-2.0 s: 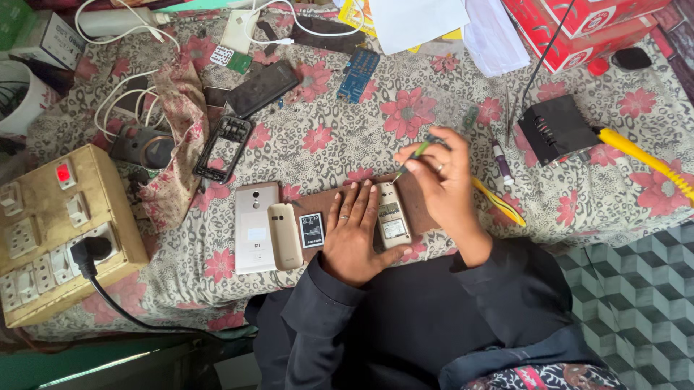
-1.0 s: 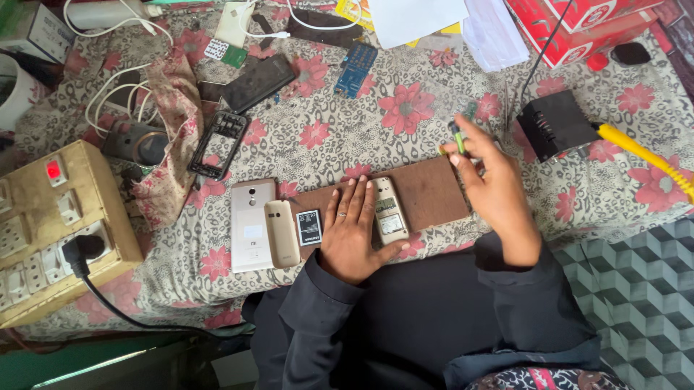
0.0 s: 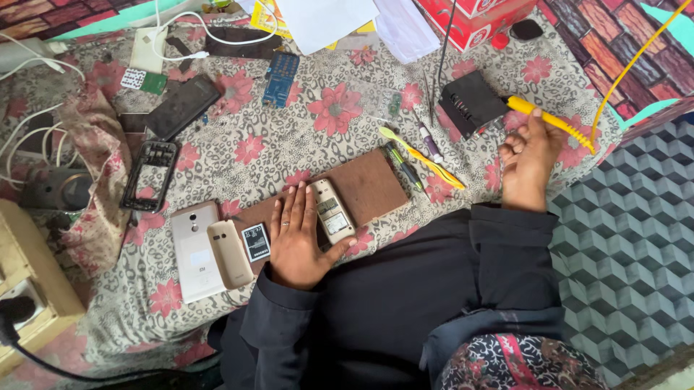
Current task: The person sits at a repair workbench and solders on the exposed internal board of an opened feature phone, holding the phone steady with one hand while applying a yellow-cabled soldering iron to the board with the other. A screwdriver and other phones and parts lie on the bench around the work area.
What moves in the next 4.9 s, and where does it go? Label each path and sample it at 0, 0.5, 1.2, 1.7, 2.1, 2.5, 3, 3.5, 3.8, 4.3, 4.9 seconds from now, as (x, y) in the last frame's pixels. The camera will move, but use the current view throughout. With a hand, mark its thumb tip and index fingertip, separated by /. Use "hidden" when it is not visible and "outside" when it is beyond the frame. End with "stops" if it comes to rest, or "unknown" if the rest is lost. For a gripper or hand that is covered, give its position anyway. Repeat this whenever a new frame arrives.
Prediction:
yellow soldering iron: (529, 109) (571, 118) (575, 124) (394, 144) (370, 161) (357, 180) (363, 182) (358, 176) (354, 183) (362, 175) (367, 179)
green and black screwdriver: (407, 170) (395, 158) (376, 155) (297, 238) (292, 244) (286, 252) (283, 250) (295, 249) stops
left hand: (354, 239)/(306, 187) (421, 191)/(407, 165) (378, 177)/(363, 148) (308, 239)/(302, 232) (306, 245)/(295, 234) (301, 251)/(289, 241) (300, 250)/(287, 236) (309, 246)/(300, 236) stops
right hand: (539, 111)/(537, 118) (592, 116)/(584, 129) (620, 130)/(603, 115) (413, 125)/(406, 118) (391, 147)/(384, 141) (374, 182)/(379, 170) (380, 182)/(386, 170) (380, 172)/(382, 161) (363, 189)/(373, 169) (369, 180)/(379, 151) (372, 184)/(382, 160)

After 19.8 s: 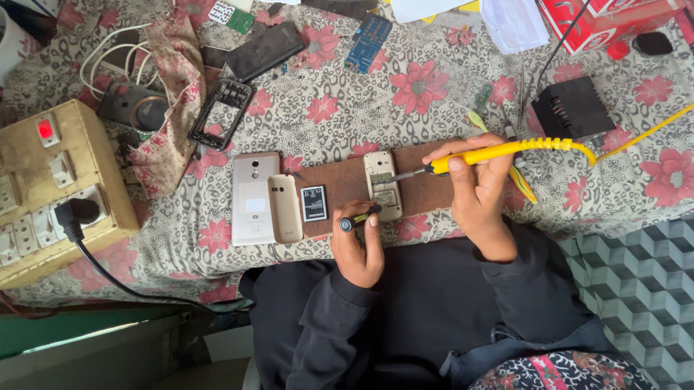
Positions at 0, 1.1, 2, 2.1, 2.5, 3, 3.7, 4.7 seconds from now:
yellow soldering iron: (460, 160) (478, 138) (484, 135) (484, 137) (479, 137) (474, 144) (465, 145) (459, 150)
right hand: (454, 159)/(472, 141) (491, 127)/(480, 109) (498, 125)/(488, 122) (497, 125)/(489, 124) (494, 125)/(482, 123) (479, 140)/(487, 123) (464, 144)/(477, 120) (455, 150)/(466, 127)

